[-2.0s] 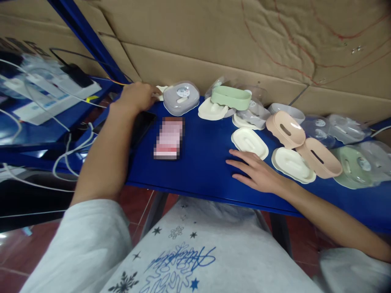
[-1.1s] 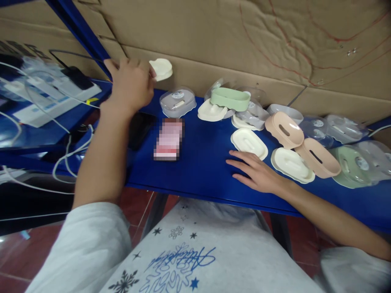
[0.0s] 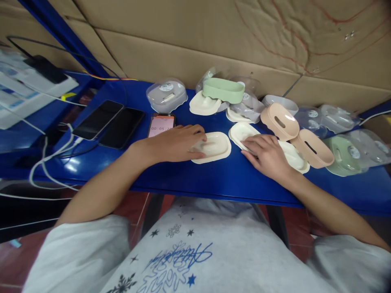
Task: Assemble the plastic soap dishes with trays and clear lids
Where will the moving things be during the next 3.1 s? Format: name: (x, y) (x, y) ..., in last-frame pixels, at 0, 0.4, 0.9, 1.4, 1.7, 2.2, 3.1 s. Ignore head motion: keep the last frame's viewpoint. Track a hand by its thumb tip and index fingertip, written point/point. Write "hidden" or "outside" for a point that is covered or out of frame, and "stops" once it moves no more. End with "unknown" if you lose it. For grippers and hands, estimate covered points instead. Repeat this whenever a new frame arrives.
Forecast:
cream soap dish base: (205, 104) (205, 104) (205, 104) (205, 104) (205, 104) (195, 95) (191, 104)
green slotted tray: (224, 90) (224, 90) (224, 90) (224, 90) (224, 90) (228, 83) (218, 140)
clear lid with sticker: (209, 77) (209, 77) (209, 77) (224, 71) (238, 77) (240, 81) (242, 89)
left hand: (205, 156)/(205, 144) (211, 156)/(211, 143) (208, 157)/(214, 143) (210, 159)/(219, 147) (209, 130)/(211, 109) (185, 113)/(189, 108) (204, 156)/(220, 140)
right hand: (243, 151)/(239, 143) (248, 148)/(242, 140) (234, 111)/(231, 91) (218, 74)/(223, 61) (236, 92)/(234, 75) (239, 101)/(238, 93) (230, 159)/(225, 150)

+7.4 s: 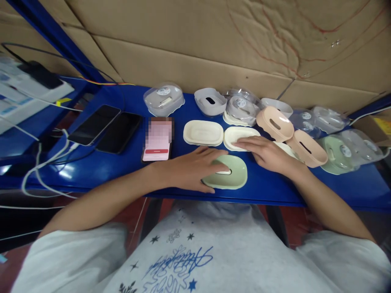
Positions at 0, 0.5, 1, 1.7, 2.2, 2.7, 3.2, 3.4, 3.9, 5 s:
cream soap dish base: (224, 173) (221, 166) (221, 167) hidden hidden hidden (232, 162) (232, 162) (221, 164) hidden
cream soap dish base: (242, 138) (233, 137) stops
green slotted tray: (224, 172) (221, 166) (221, 167) (216, 170) (220, 167) (226, 164) (232, 161) (232, 161) (221, 165) (221, 166)
peach slotted tray: (275, 124) (270, 121) (273, 114) (226, 152) (226, 154) (226, 155) (248, 134) (260, 134) (253, 139) (253, 139)
clear lid with sticker: (243, 106) (243, 106) (243, 106) (243, 106) (243, 106) (243, 106) (243, 106) (243, 106) (238, 105) (222, 157)
left hand: (212, 189)/(228, 171) (197, 142)/(206, 138) (210, 181)/(222, 154) (214, 171)/(231, 144) (215, 173)/(219, 157) (215, 173)/(221, 157) (215, 170)/(230, 139) (210, 159)/(218, 140) (213, 179)/(216, 164) (209, 174)/(230, 143)
right hand: (252, 151)/(233, 145) (271, 129)/(270, 131) (273, 126)/(272, 120) (232, 169)/(222, 158) (229, 174)/(218, 161) (229, 175)/(218, 165) (256, 145)/(249, 137) (264, 141)/(260, 136) (228, 117)/(242, 102) (226, 180)/(216, 159)

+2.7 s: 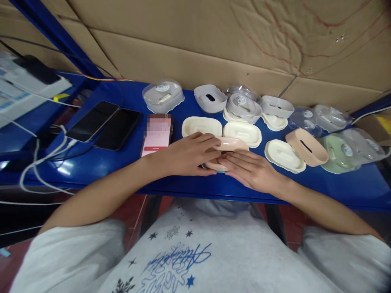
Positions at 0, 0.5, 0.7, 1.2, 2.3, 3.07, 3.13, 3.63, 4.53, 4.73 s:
cream soap dish base: hidden (231, 160) (231, 160) (220, 161) hidden hidden hidden hidden hidden hidden
green slotted tray: (225, 162) (231, 159) (231, 159) (220, 162) (220, 163) (220, 163) (220, 164) (219, 163) (142, 90) (142, 90)
peach slotted tray: (225, 152) (247, 132) (260, 131) (253, 136) stops
clear lid with sticker: (243, 103) (243, 103) (243, 103) (238, 102) (221, 155) (221, 155) (222, 156) (221, 155) (138, 83) (138, 82)
left hand: (214, 171)/(220, 155) (214, 168)/(229, 137) (209, 156)/(217, 137) (212, 177)/(215, 162) (208, 172)/(230, 141) (210, 173)/(231, 143) (210, 174)/(233, 143) (213, 173)/(232, 140) (141, 86)/(130, 79) (146, 88)/(131, 76)
right hand: (228, 173)/(217, 163) (256, 143)/(249, 135) (264, 139)/(260, 134) (228, 114)/(242, 99) (225, 177)/(215, 156) (227, 181)/(215, 162) (228, 182)/(216, 163) (229, 180)/(222, 160) (232, 164)/(226, 141) (239, 153)/(238, 129)

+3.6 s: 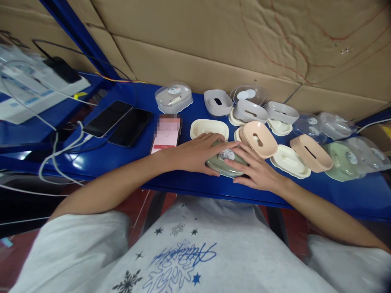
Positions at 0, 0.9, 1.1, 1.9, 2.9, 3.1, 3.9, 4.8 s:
cream soap dish base: (210, 129) (210, 129) (210, 129) (210, 129) (216, 135) (222, 151) (218, 165) (217, 141)
green slotted tray: (227, 163) (154, 92) (155, 92) (161, 93) (171, 98) stops
peach slotted tray: (258, 139) (258, 139) (259, 139) (258, 138) (264, 129) (256, 128) (219, 152) (217, 140)
clear lid with sticker: (227, 155) (152, 85) (152, 85) (159, 87) (169, 89) stops
grey soap dish with clear lid: (173, 98) (173, 98) (173, 98) (186, 100) (197, 105) stops
left hand: (218, 174)/(239, 142) (155, 88)/(144, 81) (159, 90)/(145, 79) (169, 105)/(154, 81) (212, 156)/(221, 148) (217, 169)/(225, 168) (209, 168)/(216, 160) (204, 152)/(209, 149)
right hand: (234, 181)/(229, 160) (237, 166)/(233, 143) (244, 155)/(244, 132) (247, 154)/(244, 134) (265, 147)/(253, 128) (257, 150)/(249, 132) (229, 167)/(218, 159) (222, 119)/(219, 107)

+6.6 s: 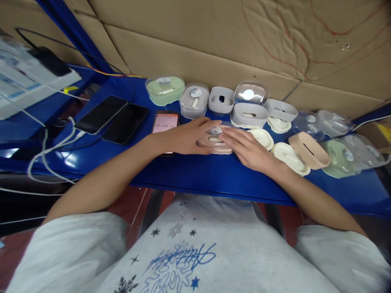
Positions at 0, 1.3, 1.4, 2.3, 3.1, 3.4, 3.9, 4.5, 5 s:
cream soap dish base: (260, 138) (262, 143) (262, 141) (220, 141) (224, 160) (225, 162) (226, 153) (228, 150) hidden
peach slotted tray: (215, 140) (169, 75) (173, 78) stops
grey slotted tray: (250, 115) (250, 115) (250, 115) (249, 118) (222, 140) (223, 145) (224, 150) stops
clear lid with sticker: (216, 133) (166, 66) (171, 69) stops
clear lid with sticker: (251, 94) (251, 94) (251, 94) (251, 94) (251, 94) (251, 94) (249, 108) (243, 141) (225, 143)
left hand: (213, 151)/(222, 123) (181, 84)/(165, 53) (185, 88)/(171, 58) (216, 159)/(209, 144) (210, 156)/(216, 144) (211, 157)/(218, 147) (214, 162)/(218, 154) (214, 157)/(234, 136) (216, 160)/(228, 131)
right hand: (233, 147)/(216, 136) (239, 148)/(242, 132) (238, 151)/(241, 135) (255, 129)/(252, 122) (228, 160)/(223, 147) (226, 166)/(220, 153) (254, 122)/(252, 112) (257, 128)/(247, 124) (228, 168)/(220, 145)

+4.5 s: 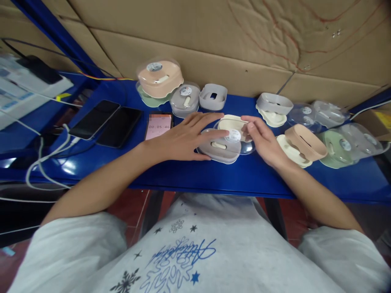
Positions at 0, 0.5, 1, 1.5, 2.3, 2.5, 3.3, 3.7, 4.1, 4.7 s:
cream soap dish base: (235, 126) (235, 126) (235, 126) (235, 126) (226, 139) (227, 139) (236, 144) (228, 142) (224, 142) (223, 142)
grey slotted tray: (219, 146) (218, 148) (218, 147) (238, 117) (246, 108) stops
grey slotted tray: (213, 96) (213, 96) (213, 96) (213, 96) (213, 97) (214, 108) (233, 126) (236, 131) (224, 140) (223, 142)
clear lid with sticker: (235, 137) (218, 140) (218, 140) (239, 108) (247, 102) stops
clear lid with sticker: hidden hidden hidden hidden hidden hidden (211, 111) (211, 111) (211, 111) (218, 116)
left hand: (209, 155)/(227, 133) (212, 158)/(222, 128) (212, 158)/(223, 126) (217, 147)/(219, 102) (208, 126)/(216, 104) (210, 123)/(209, 120) (221, 131)/(220, 131) (212, 143)/(221, 129) (214, 153)/(216, 146) (208, 122)/(208, 120)
right hand: (250, 124)/(240, 120) (224, 165)/(214, 143) (227, 161)/(217, 139) (241, 138)/(246, 106) (229, 152)/(222, 144) (231, 152)/(223, 145) (242, 142)/(232, 128) (236, 149)/(231, 131) (228, 156)/(218, 144) (228, 157)/(224, 127)

